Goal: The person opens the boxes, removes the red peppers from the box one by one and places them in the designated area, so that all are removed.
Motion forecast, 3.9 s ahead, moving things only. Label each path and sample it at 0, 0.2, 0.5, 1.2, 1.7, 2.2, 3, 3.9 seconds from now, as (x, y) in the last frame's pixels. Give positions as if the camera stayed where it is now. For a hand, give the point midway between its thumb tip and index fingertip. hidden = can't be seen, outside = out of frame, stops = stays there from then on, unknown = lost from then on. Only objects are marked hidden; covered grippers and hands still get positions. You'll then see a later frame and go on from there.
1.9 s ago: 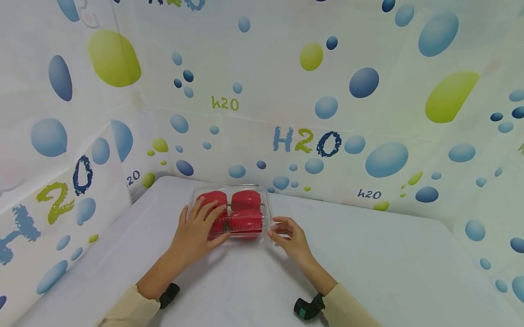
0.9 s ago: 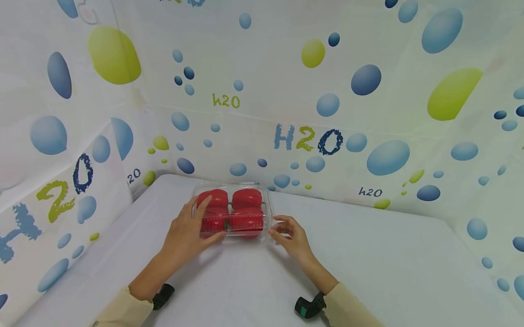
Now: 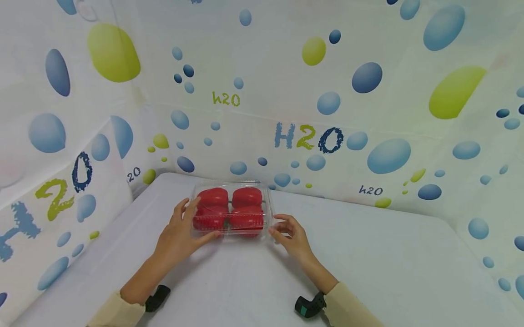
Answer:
left hand: (203, 216) (202, 217) (202, 218) (200, 218) (198, 219) (197, 220) (194, 222) (191, 224)

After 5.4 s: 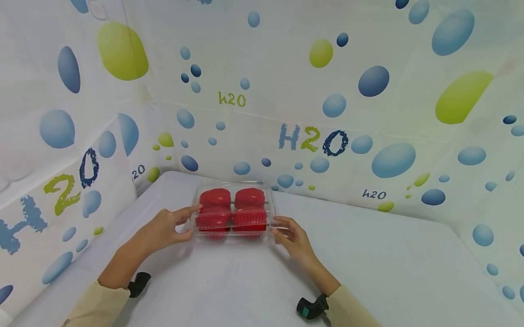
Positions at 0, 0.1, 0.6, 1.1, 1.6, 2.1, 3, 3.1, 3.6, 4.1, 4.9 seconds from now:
left hand: (190, 221) (191, 220) (188, 215) (186, 209) (187, 212) (184, 224) stops

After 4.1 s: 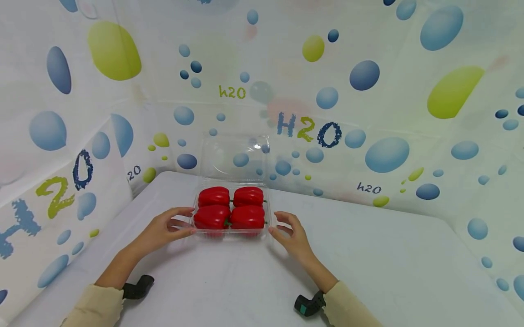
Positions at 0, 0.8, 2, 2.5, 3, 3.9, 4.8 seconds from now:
right hand: (265, 221) (265, 220) (260, 217) (257, 217) (253, 216) (244, 219) (242, 218)

